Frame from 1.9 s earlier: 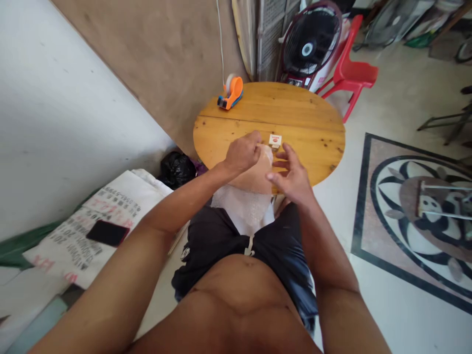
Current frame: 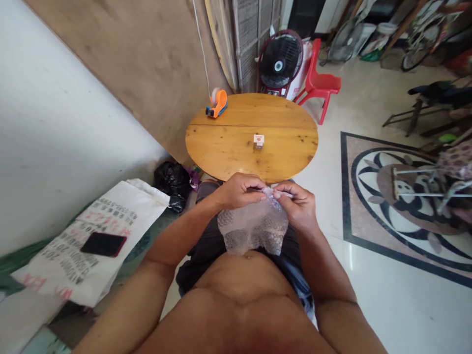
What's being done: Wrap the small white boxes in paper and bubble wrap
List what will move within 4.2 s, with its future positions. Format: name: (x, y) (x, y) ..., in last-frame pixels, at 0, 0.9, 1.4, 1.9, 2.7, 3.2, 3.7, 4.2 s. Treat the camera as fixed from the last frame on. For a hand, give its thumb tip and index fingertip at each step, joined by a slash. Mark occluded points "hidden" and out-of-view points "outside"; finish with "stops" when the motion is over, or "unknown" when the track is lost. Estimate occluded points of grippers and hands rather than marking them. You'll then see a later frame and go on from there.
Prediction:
clear bubble wrap sheet: (255, 222) (264, 219) (269, 219) (265, 220) (268, 222) (268, 227) (267, 225) (268, 222)
left hand: (267, 199)/(267, 197) (265, 183)/(266, 188) (271, 191)/(271, 195) (274, 189)/(274, 191) (278, 192)/(272, 198) (275, 190)/(271, 196) (274, 188)/(268, 194) (272, 194)/(271, 190)
right hand: (273, 194)/(272, 194) (276, 188)/(274, 191) (281, 187)/(277, 191) (277, 190)/(275, 194) (277, 194)/(278, 197) (277, 193)/(277, 198) (277, 193)/(281, 200) (278, 194)/(275, 194)

